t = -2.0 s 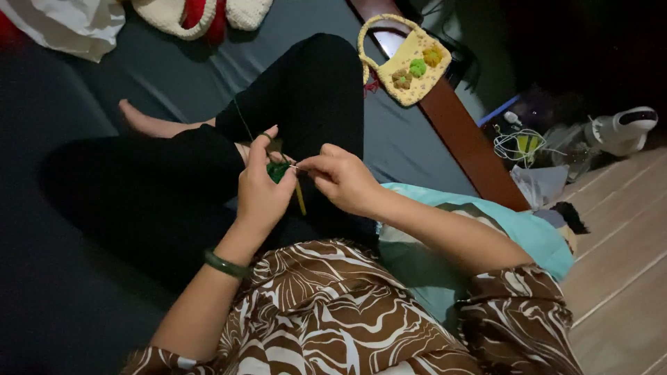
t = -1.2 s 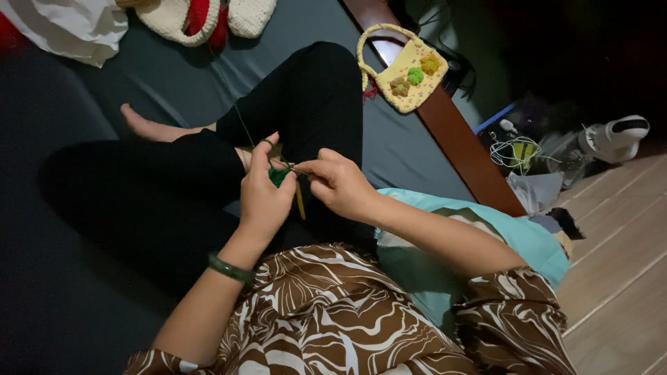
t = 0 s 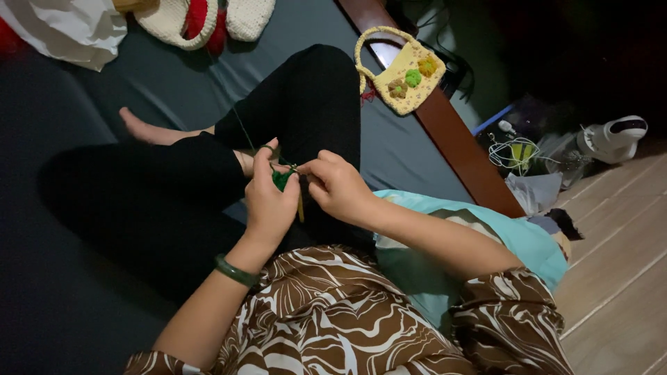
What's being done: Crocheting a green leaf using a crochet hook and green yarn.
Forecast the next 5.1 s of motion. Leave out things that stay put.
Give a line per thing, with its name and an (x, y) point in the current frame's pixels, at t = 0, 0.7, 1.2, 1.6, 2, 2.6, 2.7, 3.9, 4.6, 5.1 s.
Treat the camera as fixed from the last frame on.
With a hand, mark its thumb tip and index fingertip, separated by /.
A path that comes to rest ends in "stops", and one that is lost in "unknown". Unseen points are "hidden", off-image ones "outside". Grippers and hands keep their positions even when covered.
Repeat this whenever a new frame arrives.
green crochet leaf with yarn: (281, 180) (279, 176) (251, 167) (240, 169) (243, 170) (264, 184) (264, 186) (264, 205) (267, 213) (275, 219)
yellow-handled crochet hook: (300, 205) (300, 204) (288, 192) (285, 192) (289, 195) (305, 185) (305, 185) (309, 191) (310, 198) (324, 198)
small metal needle: (296, 171) (308, 171) (316, 172) (318, 191) (312, 194) hidden hidden hidden hidden hidden
left hand: (292, 176)/(273, 141) (290, 174)/(277, 138) (271, 163)/(242, 134) (260, 163)/(230, 136) (265, 164)/(234, 135) (289, 173)/(252, 140) (288, 178)/(252, 142) (282, 194)/(261, 161) (277, 199)/(259, 168) (285, 199)/(276, 174)
right hand: (311, 179)/(301, 170) (302, 165)/(304, 166) (323, 172)/(323, 171) (326, 185)/(327, 186) (321, 193)/(325, 189) (312, 186)/(300, 164) (311, 187)/(298, 161) (316, 196)/(293, 181) (325, 200)/(295, 192) (327, 203)/(296, 191)

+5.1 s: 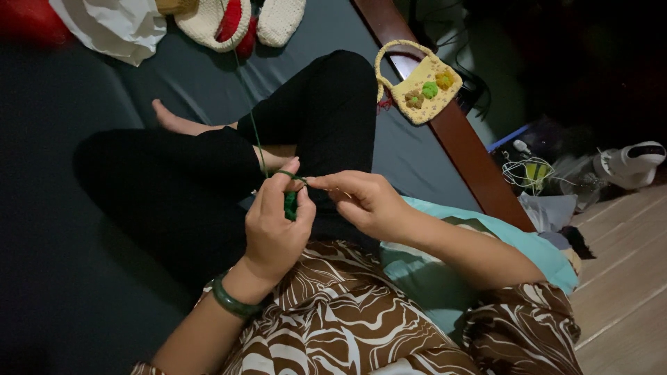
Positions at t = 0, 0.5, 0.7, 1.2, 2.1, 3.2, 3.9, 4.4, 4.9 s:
green crochet leaf with yarn: (291, 204) (295, 200) (296, 198) (291, 193) (280, 206) hidden (285, 191) (280, 194) (289, 201)
yellow-handled crochet hook: (338, 191) (340, 192) (336, 187) (333, 184) (324, 195) (336, 197) (328, 186) (331, 188) (317, 187)
left hand: (301, 187)/(295, 161) (307, 182)/(314, 164) (306, 178)/(306, 160) (307, 182)/(285, 146) (297, 193)/(268, 154) (304, 186)/(323, 164) (295, 180)/(278, 141) (291, 180)/(265, 140) (302, 179)/(293, 159)
right hand: (340, 195)/(312, 182) (335, 193)/(317, 186) (336, 191)/(316, 183) (336, 188)/(314, 176) (338, 198)/(309, 183) (335, 200)/(312, 192) (332, 190)/(312, 178) (323, 190)/(311, 180) (324, 188)/(309, 175)

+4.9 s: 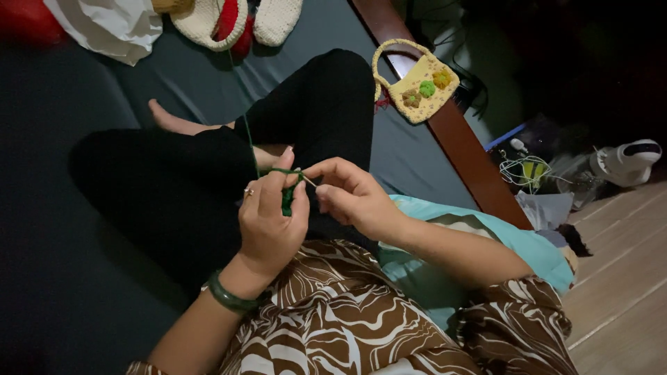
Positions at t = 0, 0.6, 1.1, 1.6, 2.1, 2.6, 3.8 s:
green crochet leaf with yarn: (288, 200) (276, 190) (277, 190) (276, 193) (279, 198) hidden (271, 192)
left hand: (301, 178)/(292, 159) (299, 178)/(261, 140) (300, 177)/(260, 137) (300, 181)/(260, 139) (295, 188)/(270, 141) (300, 183)/(308, 159) (294, 184)/(249, 136)

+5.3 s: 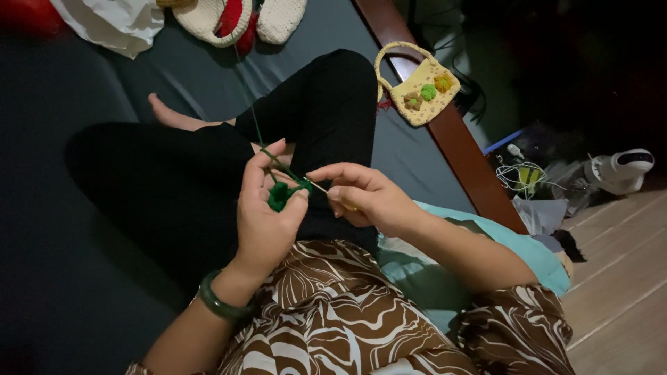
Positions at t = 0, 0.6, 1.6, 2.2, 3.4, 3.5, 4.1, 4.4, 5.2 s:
green crochet leaf with yarn: (281, 195) (283, 189) (294, 205) (287, 189) (285, 210) (291, 212) (299, 206) (293, 201) (283, 193)
yellow-handled crochet hook: (329, 194) (330, 186) hidden (343, 187) hidden hidden hidden (340, 192) hidden
left hand: (301, 193)/(283, 144) (305, 189)/(277, 138) (299, 192)/(293, 153) (298, 178)/(273, 138) (301, 192)/(277, 159) (300, 189)/(293, 164) (296, 185)/(311, 160) (297, 181)/(297, 149) (298, 180)/(268, 142)

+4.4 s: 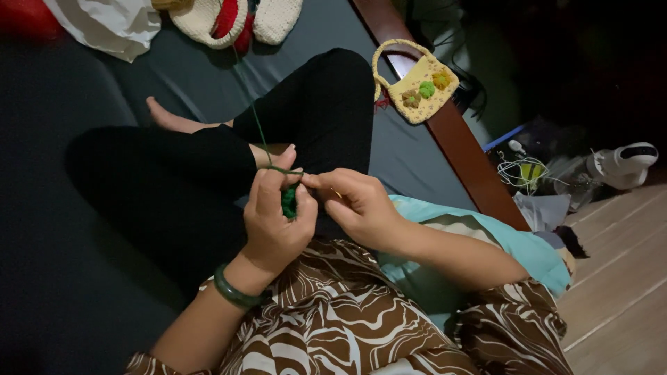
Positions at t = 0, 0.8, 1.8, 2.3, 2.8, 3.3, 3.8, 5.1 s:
green crochet leaf with yarn: (289, 202) (280, 195) (300, 213) (286, 193) (279, 195) (276, 206) (280, 208) hidden
yellow-handled crochet hook: (337, 193) hidden (340, 196) (336, 185) (330, 189) (323, 194) hidden hidden
left hand: (293, 183)/(291, 150) (294, 181)/(263, 144) (298, 188)/(307, 169) (300, 178)/(264, 137) (295, 184)/(258, 143) (292, 190)/(251, 154) (295, 194)/(263, 158) (304, 186)/(320, 164)
right hand: (329, 191)/(305, 178) (327, 187)/(307, 178) (331, 197)/(311, 188) (332, 188)/(315, 178) (330, 191)/(310, 180) (331, 198)/(306, 184) (334, 192)/(308, 185) (332, 199)/(307, 194)

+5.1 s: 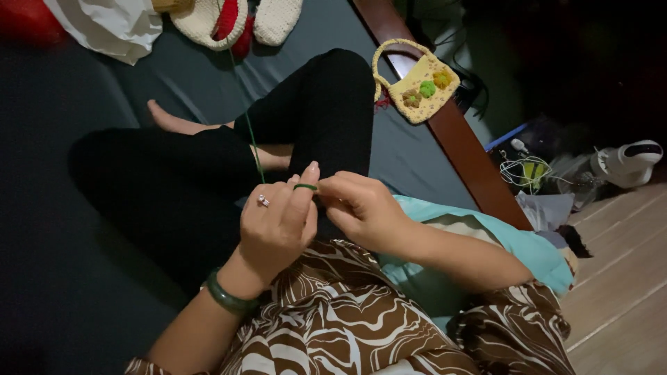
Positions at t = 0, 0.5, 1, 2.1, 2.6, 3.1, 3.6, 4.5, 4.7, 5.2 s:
green crochet leaf with yarn: hidden hidden (272, 188) (266, 195) (266, 190) (267, 189) (277, 198) (270, 201) (269, 198) (276, 192)
left hand: (303, 187)/(319, 165) (288, 177)/(307, 153) (284, 172)/(255, 141) (291, 189)/(243, 137) (289, 191)/(248, 139) (284, 189)/(246, 136) (297, 191)/(254, 141) (288, 193)/(243, 144) (289, 193)/(243, 140) (296, 190)/(268, 144)
right hand: (332, 200)/(307, 195) (317, 191)/(295, 187) (318, 181)/(302, 177) (331, 183)/(302, 175) (330, 191)/(304, 183) (329, 192)/(304, 184) (329, 187)/(305, 173) (330, 193)/(301, 179) (328, 197)/(302, 185) (329, 192)/(306, 174)

